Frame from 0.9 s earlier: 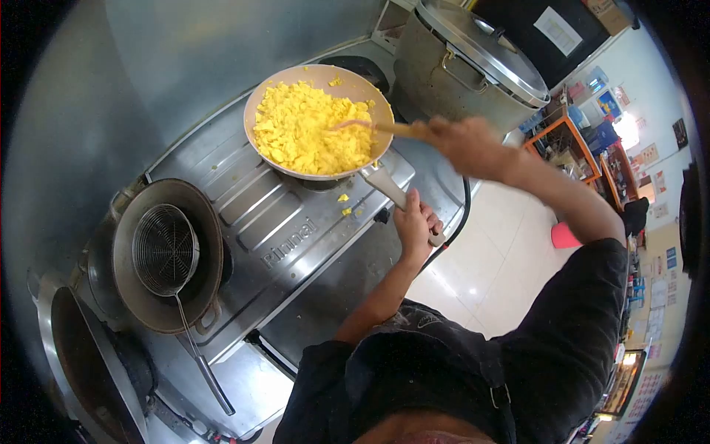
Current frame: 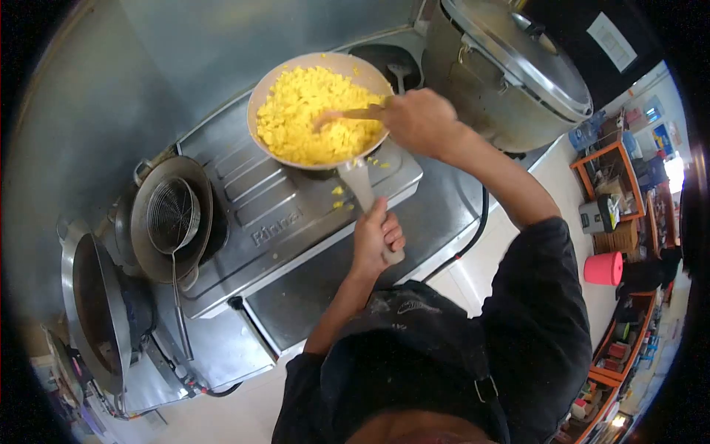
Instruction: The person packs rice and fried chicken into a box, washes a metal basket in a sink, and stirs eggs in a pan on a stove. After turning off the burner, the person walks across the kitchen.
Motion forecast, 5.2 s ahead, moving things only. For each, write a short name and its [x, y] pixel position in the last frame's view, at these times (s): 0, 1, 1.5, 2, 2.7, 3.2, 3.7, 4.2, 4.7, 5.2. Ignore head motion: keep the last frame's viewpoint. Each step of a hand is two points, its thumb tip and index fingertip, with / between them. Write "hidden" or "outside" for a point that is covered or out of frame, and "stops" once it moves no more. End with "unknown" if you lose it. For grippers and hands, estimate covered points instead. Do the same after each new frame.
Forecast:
pink spatula with wooden handle: [366, 113] [353, 92] [399, 115] [389, 115] [393, 100] [365, 80] [373, 90] [355, 126] [334, 131] [316, 85]
left hand: [382, 194]/[385, 216] [350, 206]/[354, 218] [374, 199]/[378, 211] [380, 199]/[382, 214] [378, 196]/[378, 213] [380, 196]/[381, 215] [373, 195]/[373, 215] [378, 196]/[382, 212] [376, 193]/[379, 211] [375, 193]/[378, 207]
right hand: [397, 121]/[386, 118] [372, 96]/[360, 92] [447, 120]/[422, 111] [422, 121]/[404, 119] [428, 84]/[421, 86] [381, 87]/[381, 84] [450, 91]/[418, 75] [402, 136]/[383, 129] [398, 127]/[363, 121] [353, 72]/[341, 73]

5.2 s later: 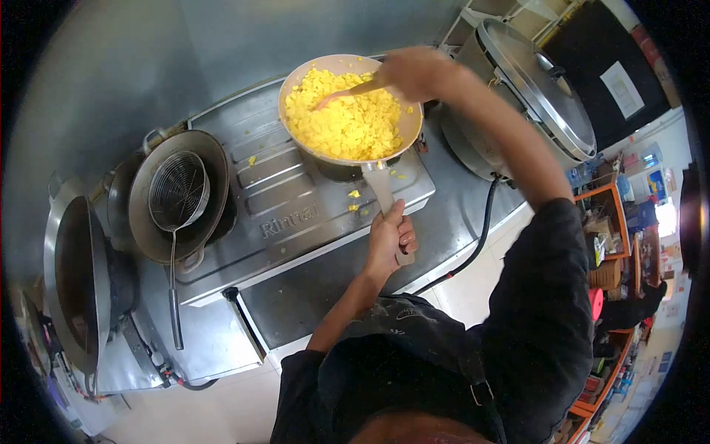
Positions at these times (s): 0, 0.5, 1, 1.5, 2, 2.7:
beige frying pan with scrambled eggs: [351, 110] [345, 111] [344, 105] [355, 119] [363, 145] [328, 156]
pink spatula with wooden handle: [366, 87] [397, 114] [401, 109] [388, 122] [416, 192] [416, 192]
left hand: [400, 200]/[400, 214] [412, 203]/[413, 222] [398, 197]/[397, 212] [407, 202]/[408, 215] [419, 205]/[428, 208] [296, 438]/[296, 429]
right hand: [400, 82]/[386, 81] [413, 117]/[421, 126] [453, 140]/[438, 111] [413, 134]/[392, 127] [483, 182]/[482, 184] [368, 280]/[358, 281]

